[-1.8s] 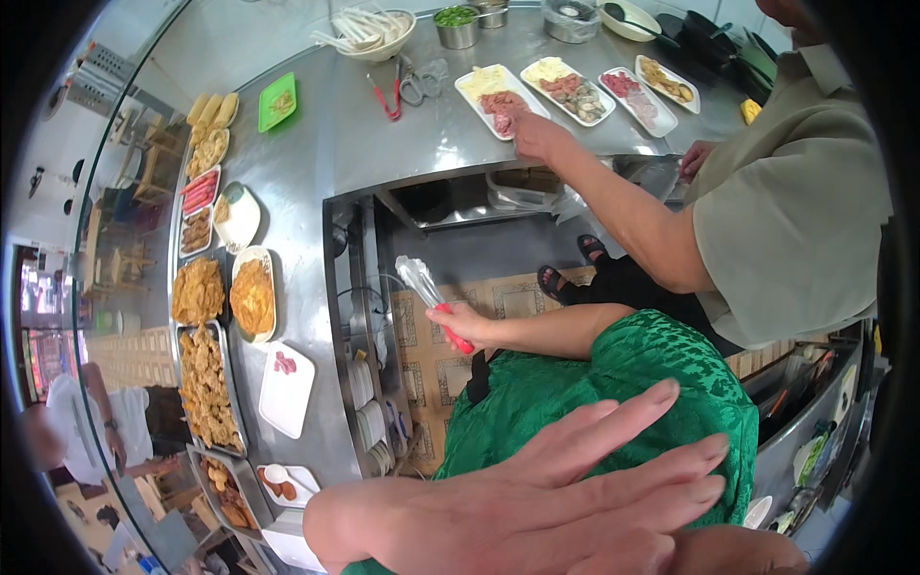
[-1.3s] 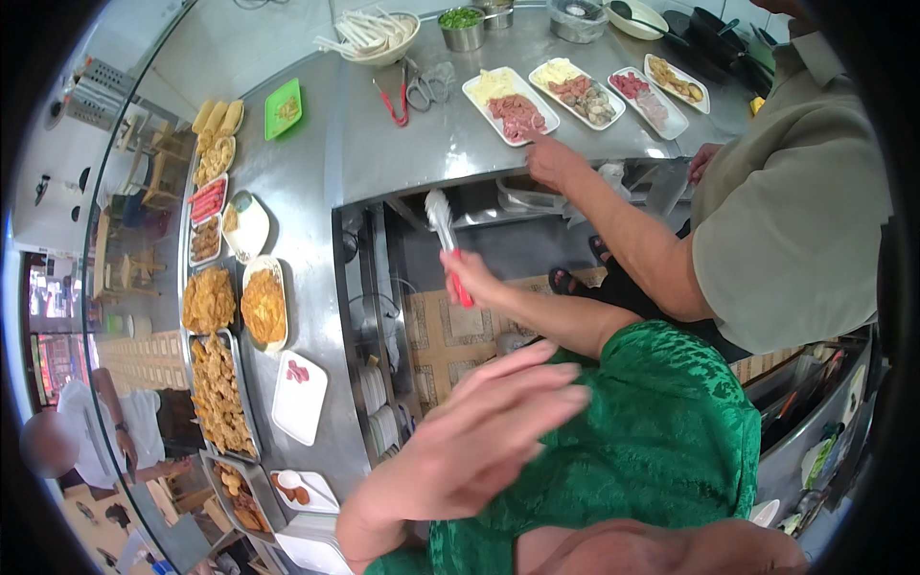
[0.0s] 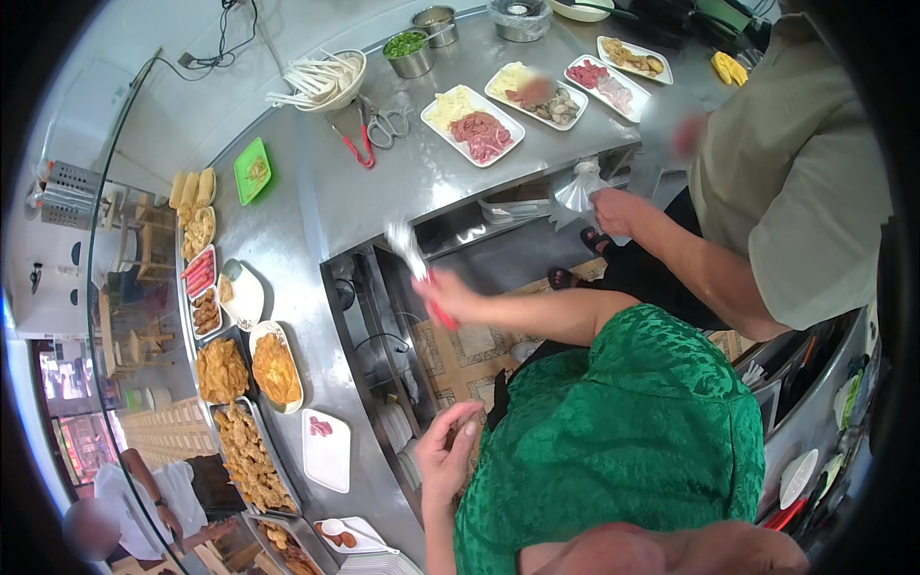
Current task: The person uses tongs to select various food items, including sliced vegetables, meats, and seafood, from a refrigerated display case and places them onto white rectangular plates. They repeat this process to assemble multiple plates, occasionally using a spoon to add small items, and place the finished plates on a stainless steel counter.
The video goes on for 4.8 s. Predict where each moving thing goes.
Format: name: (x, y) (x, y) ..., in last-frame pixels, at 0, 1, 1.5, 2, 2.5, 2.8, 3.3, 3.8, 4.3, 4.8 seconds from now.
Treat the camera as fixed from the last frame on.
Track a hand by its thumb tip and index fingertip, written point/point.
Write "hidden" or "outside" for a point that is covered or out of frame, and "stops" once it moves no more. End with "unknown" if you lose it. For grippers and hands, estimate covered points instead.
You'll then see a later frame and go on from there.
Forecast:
metal tongs with red handles: (421, 273) (431, 346) (430, 431) (501, 531) (443, 494) (349, 465) (324, 447) (351, 437) (488, 566) outside
white rectangular plate: (326, 450) (326, 450) (326, 450) (326, 450) (326, 450) (326, 450) (334, 486) (356, 511) outside outside
few slices of raw red meat: (319, 427) (319, 427) (319, 427) (319, 427) (319, 427) (319, 427) (324, 452) (334, 479) outside outside
left hand: (473, 426)/(470, 405) (488, 403)/(487, 396) (510, 451)/(505, 445) (576, 548)/(565, 547) (586, 568)/(579, 565) (549, 574)/(546, 570) (517, 566)/(515, 562) (516, 568)/(511, 563) outside outside
right hand: (418, 283)/(422, 292) (435, 363)/(447, 370) (463, 456)/(455, 438) (525, 537)/(523, 527) (449, 503)/(447, 503) (371, 486)/(373, 468) (349, 465)/(350, 450) (377, 460)/(373, 446) (524, 571)/(510, 565) outside

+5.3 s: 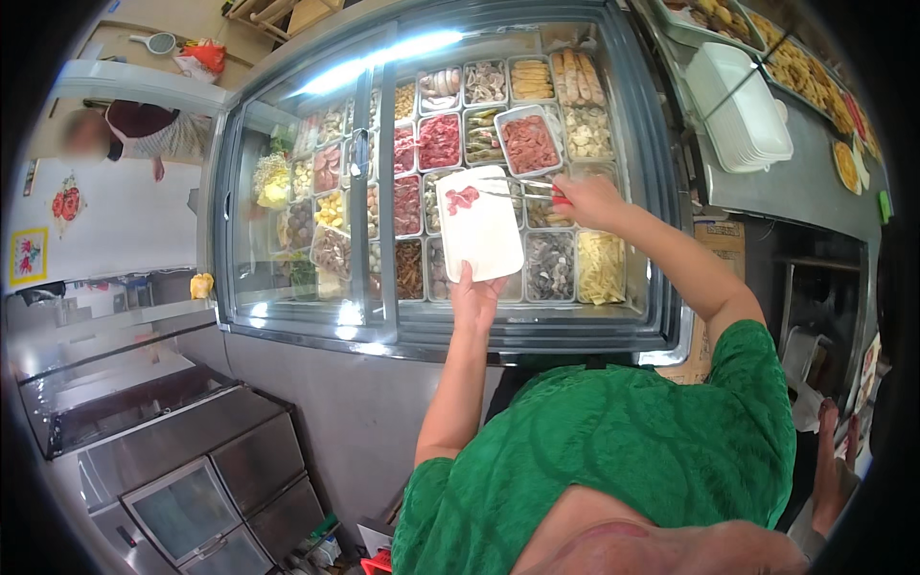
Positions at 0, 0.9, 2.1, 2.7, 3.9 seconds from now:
metal tongs with red handles: (526, 191) (417, 145) (423, 146) (490, 136) (745, 269)
white rectangular plate: (479, 223) (440, 195) (420, 174) (471, 154) (762, 284)
few slices of raw red meat: (461, 198) (424, 177) hidden hidden hidden
left hand: (465, 260)/(475, 246) (449, 234)/(459, 225) (420, 211)/(426, 204) (451, 197)/(469, 189) (659, 272)/(661, 258)
right hand: (560, 208)/(565, 192) (439, 155)/(437, 153) (446, 144)/(445, 144) (497, 167)/(507, 162) (725, 275)/(719, 282)

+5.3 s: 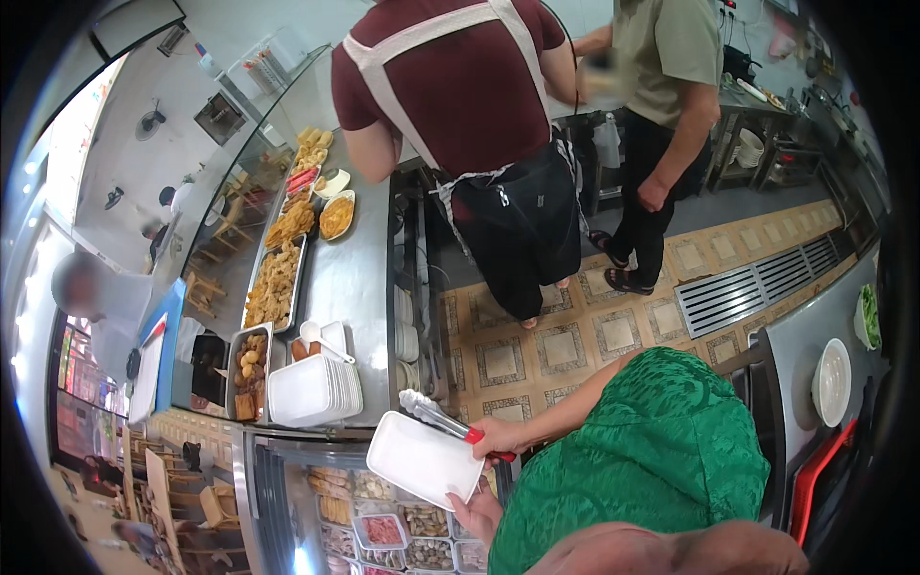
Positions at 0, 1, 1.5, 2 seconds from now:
metal tongs with red handles: (453, 425) (441, 331) (391, 300) (379, 267)
white rectangular plate: (425, 460) (410, 364) (365, 333) (356, 297)
left hand: (443, 501)/(444, 478) (485, 540)/(506, 540) (498, 542)/(509, 538) (518, 545)/(525, 540)
right hand: (475, 461)/(465, 453) (452, 360)/(448, 355) (401, 327)/(398, 321) (384, 291)/(383, 286)

